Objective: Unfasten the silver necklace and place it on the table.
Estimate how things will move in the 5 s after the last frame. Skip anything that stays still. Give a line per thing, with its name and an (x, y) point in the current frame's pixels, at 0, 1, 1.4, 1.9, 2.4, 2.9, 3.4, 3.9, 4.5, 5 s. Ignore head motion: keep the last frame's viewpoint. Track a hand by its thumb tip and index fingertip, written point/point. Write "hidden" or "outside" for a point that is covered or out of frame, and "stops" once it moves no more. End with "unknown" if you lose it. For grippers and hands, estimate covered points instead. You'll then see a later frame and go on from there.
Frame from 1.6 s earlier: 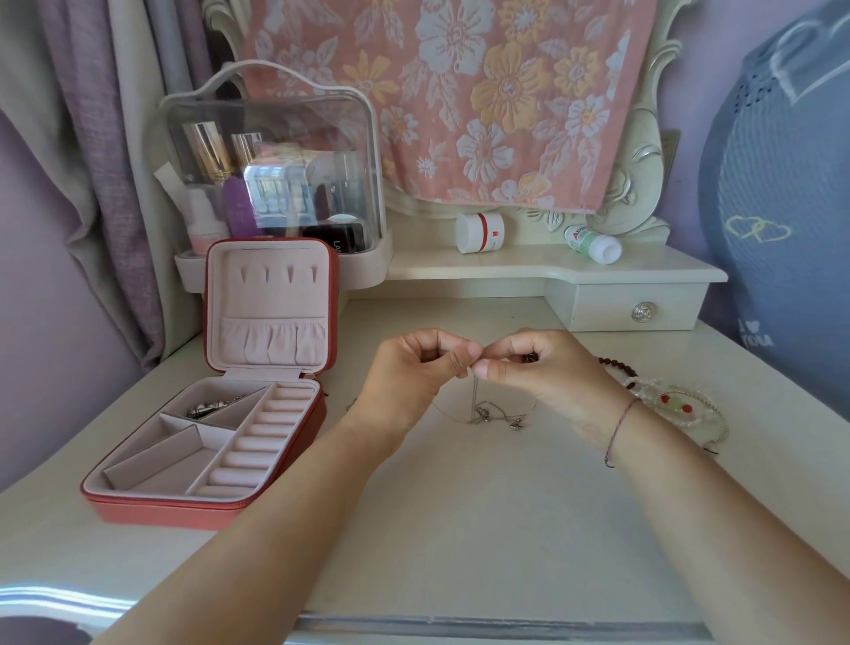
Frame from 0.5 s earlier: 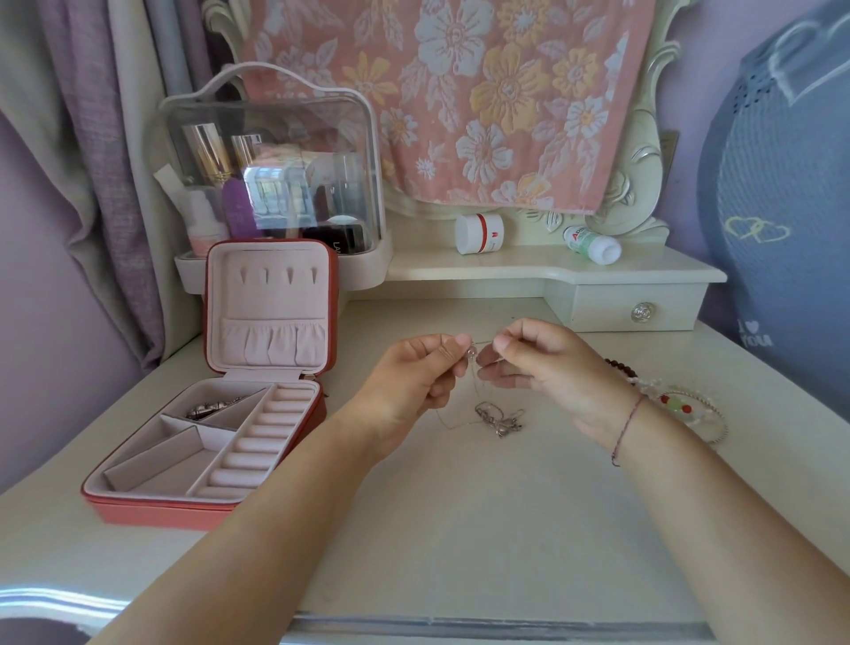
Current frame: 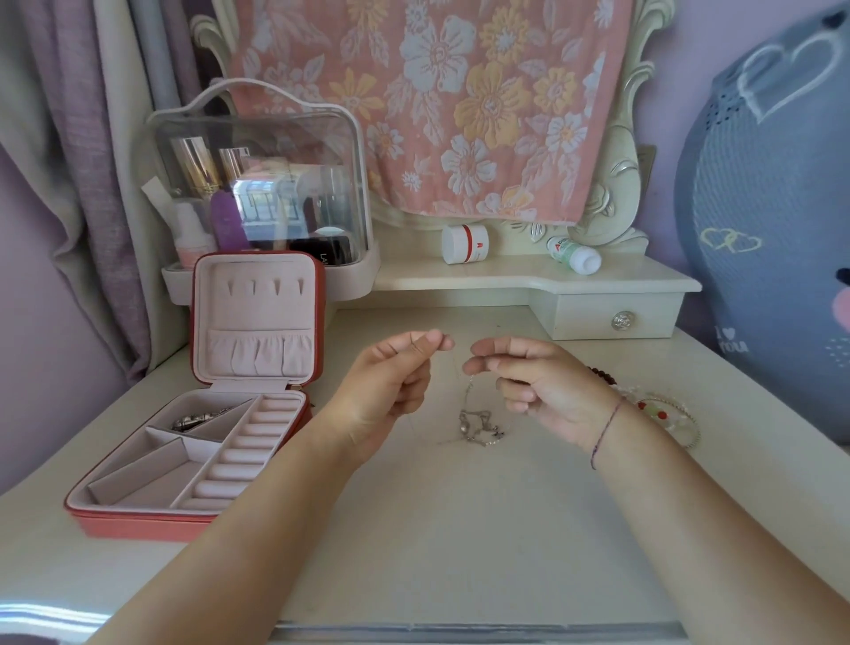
silver pendant necklace: (481, 406) (494, 402) (487, 379) (514, 330) (555, 312) (521, 398) (522, 438) (504, 415) (501, 439) (538, 445)
thin silver pendant necklace: (454, 426) (443, 457) stops
left hand: (440, 337)/(452, 351) (432, 379)/(453, 368) (449, 419)/(446, 422) (513, 336)/(519, 336) (505, 400)/(507, 402) (426, 359)/(426, 357) (459, 380)/(459, 376) (487, 481)/(496, 484) (463, 386)/(488, 371) (505, 380)/(515, 367)
right hand: (487, 366)/(471, 354) (500, 320)/(469, 312) (491, 276)/(461, 270) (515, 195)/(483, 176) (612, 142)/(596, 106) (633, 454)/(625, 438) (620, 408)/(613, 415) (527, 332)/(510, 333) (495, 491)/(465, 466) (550, 560)/(529, 537)

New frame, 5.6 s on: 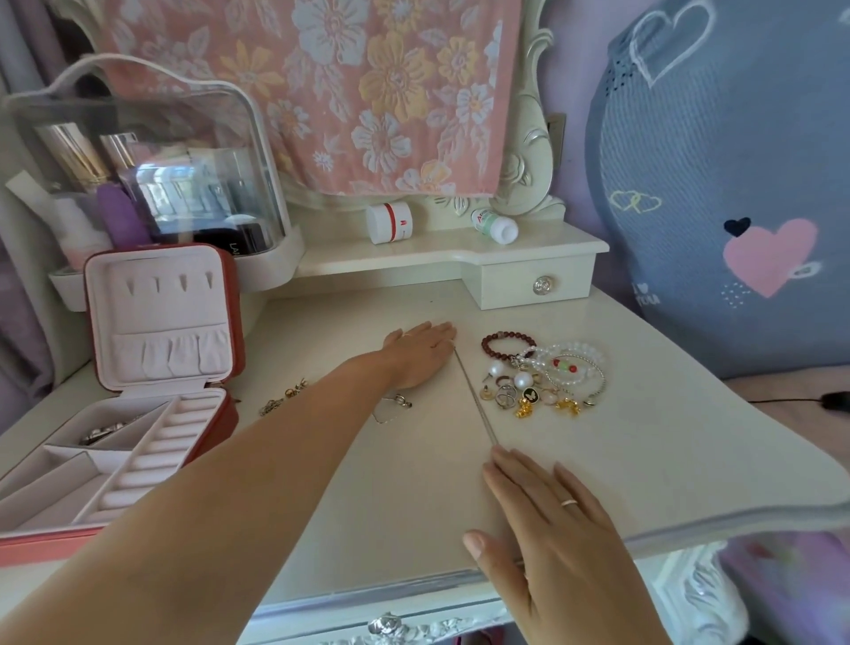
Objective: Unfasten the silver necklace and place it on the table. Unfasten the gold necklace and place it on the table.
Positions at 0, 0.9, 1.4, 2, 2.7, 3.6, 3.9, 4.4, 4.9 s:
thin silver pendant necklace: (390, 404) (370, 408) (361, 415) (438, 372) (437, 407) (446, 411) (453, 401) (453, 399) (433, 400)
gold chain necklace: (282, 398) (282, 398) (282, 398) (282, 398) (282, 398) (282, 398) (282, 398) (282, 398) (309, 381)
left hand: (445, 338)/(453, 325) (404, 381)/(404, 381) (410, 360)/(410, 353) (393, 388)/(399, 387) (397, 339)/(404, 338) (423, 352)/(428, 346) (434, 349)/(437, 330) (438, 349)/(432, 319) (360, 358)/(355, 340)
right hand: (476, 511)/(486, 473) (443, 428)/(442, 401) (397, 347)/(397, 358) (523, 322)/(519, 337) (493, 479)/(474, 481) (463, 524)/(462, 483) (448, 522)/(469, 472) (448, 517)/(470, 472) (417, 487)/(432, 423)

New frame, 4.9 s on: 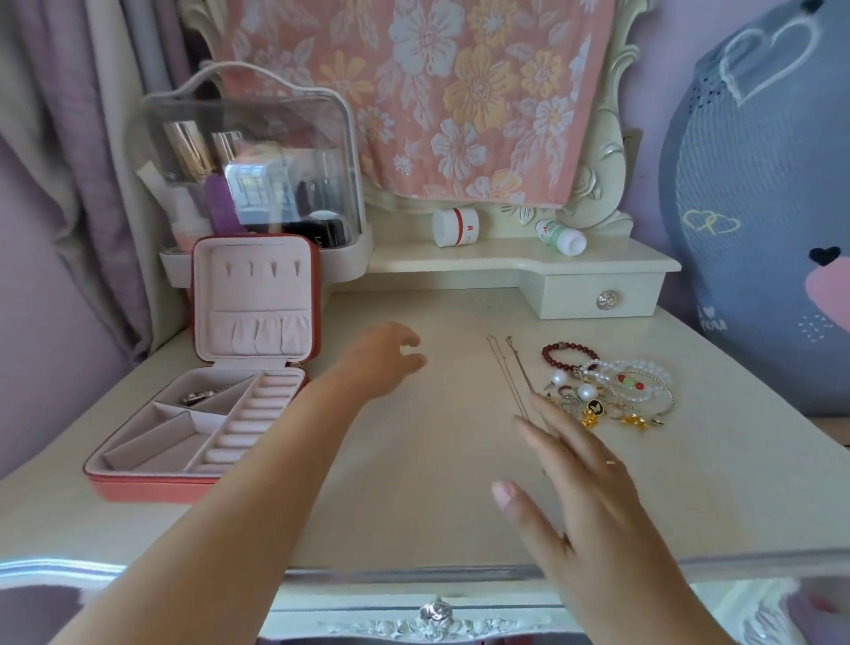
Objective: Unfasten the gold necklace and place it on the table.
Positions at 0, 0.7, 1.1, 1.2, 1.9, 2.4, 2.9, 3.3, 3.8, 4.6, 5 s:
gold chain necklace: (378, 371) (416, 353) (444, 347) (454, 332) (468, 329) (467, 336) (449, 338) (459, 339) (455, 319) (462, 349) (459, 351)
left hand: (424, 354)/(419, 337) (411, 322)/(422, 319) (436, 300)/(437, 292) (433, 293)/(438, 298) (472, 354)/(473, 352) (445, 305)/(443, 331) (409, 283)/(405, 321) (426, 300)/(420, 328) (403, 303)/(407, 321) (427, 288)/(441, 312) (450, 311)/(458, 324)
right hand: (499, 477)/(504, 421) (432, 329)/(422, 329) (436, 305)/(422, 317) (448, 287)/(430, 298) (453, 273)/(430, 286) (482, 281)/(458, 302) (468, 286)/(461, 324) (492, 263)/(495, 302) (511, 253)/(511, 292) (473, 262)/(466, 293) (456, 280)/(448, 306)

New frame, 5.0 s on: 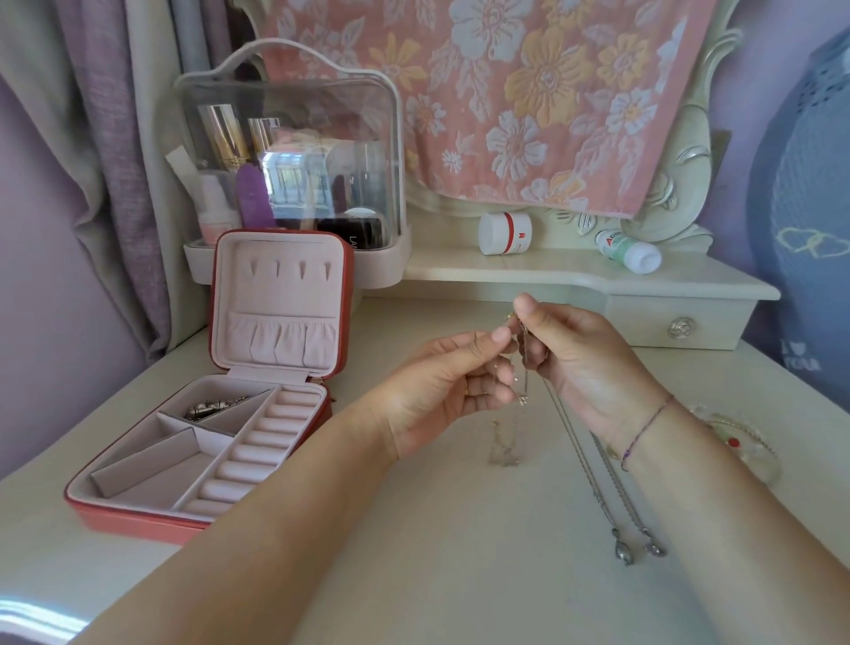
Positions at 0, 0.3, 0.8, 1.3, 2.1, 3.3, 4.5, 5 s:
gold chain necklace: (515, 386) (501, 375) (486, 346) (504, 363) (512, 398) (508, 384) stops
left hand: (507, 336)/(515, 352) (456, 295)/(454, 318) (443, 320)/(433, 333) (451, 339)/(453, 348) (492, 335)/(491, 358) (502, 330)/(504, 336) (509, 344)/(509, 354) (502, 363)/(507, 363)
right hand: (519, 298)/(505, 329) (520, 319)/(520, 320) (553, 285)/(544, 301) (541, 286)/(531, 312) (543, 281)/(518, 304) (511, 306)/(489, 315) (507, 314)/(482, 329) (505, 316)/(488, 332)

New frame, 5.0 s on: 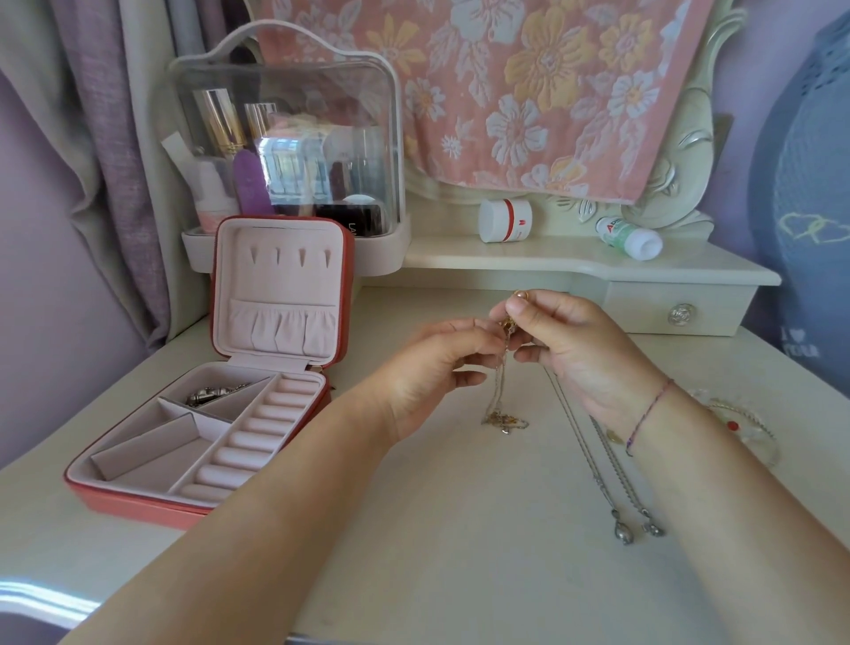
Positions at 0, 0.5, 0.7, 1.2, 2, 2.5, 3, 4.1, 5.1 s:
gold chain necklace: (502, 370) (491, 374) (498, 371) (499, 368) (507, 368) (480, 364) (486, 369) (490, 368) (493, 367)
left hand: (502, 348)/(507, 348) (486, 310)/(499, 332) (487, 315)/(497, 335) (489, 314)/(501, 332) (517, 340)/(515, 340) (486, 320)/(505, 335) (478, 308)/(488, 323) (491, 328)/(478, 329) (502, 354)/(510, 344)
right hand: (505, 301)/(488, 317) (493, 307)/(496, 342) (501, 311)/(509, 320) (508, 307)/(514, 309) (507, 302)/(492, 322) (497, 320)/(485, 319) (489, 338)/(481, 330) (499, 322)/(497, 317) (510, 307)/(498, 311)

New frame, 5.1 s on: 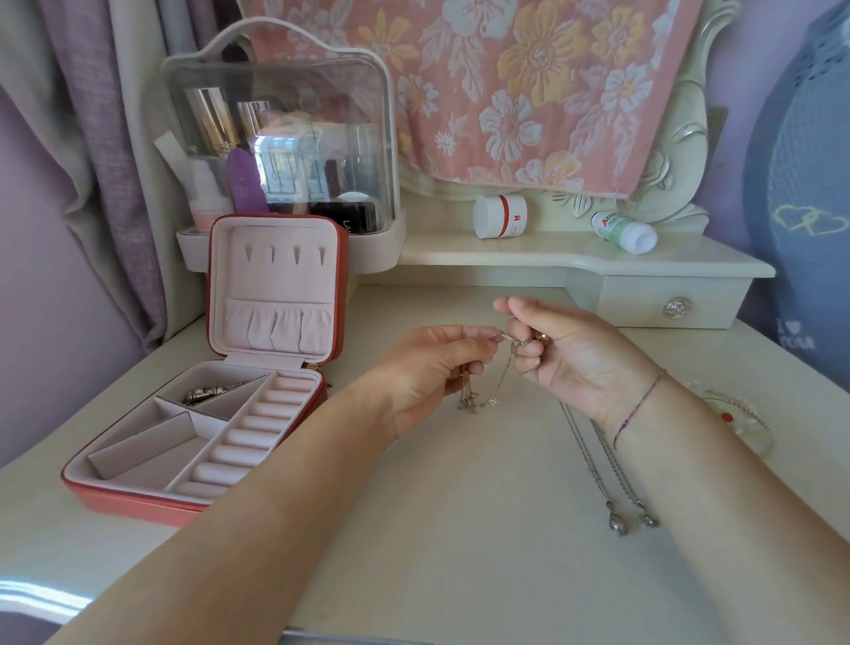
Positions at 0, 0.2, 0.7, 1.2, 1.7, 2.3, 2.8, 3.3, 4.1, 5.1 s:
gold chain necklace: (489, 362) (488, 357) (472, 357) (476, 366) (487, 366) (495, 359) (491, 367) (484, 367) (496, 366) (486, 364)
left hand: (497, 349)/(505, 339) (494, 337)/(498, 340) (469, 301)/(476, 333) (455, 296)/(461, 323) (493, 334)/(451, 327) (486, 338)/(484, 323) (492, 327)/(491, 331) (482, 331)/(478, 343) (496, 326)/(497, 327) (486, 320)/(487, 322)
right hand: (505, 302)/(493, 306) (504, 305)/(495, 309) (484, 344)/(485, 332) (486, 339)/(485, 335) (492, 334)/(491, 325) (501, 316)/(499, 314) (492, 329)/(491, 324) (490, 327)/(490, 324) (494, 323)/(490, 317) (501, 319)/(496, 312)

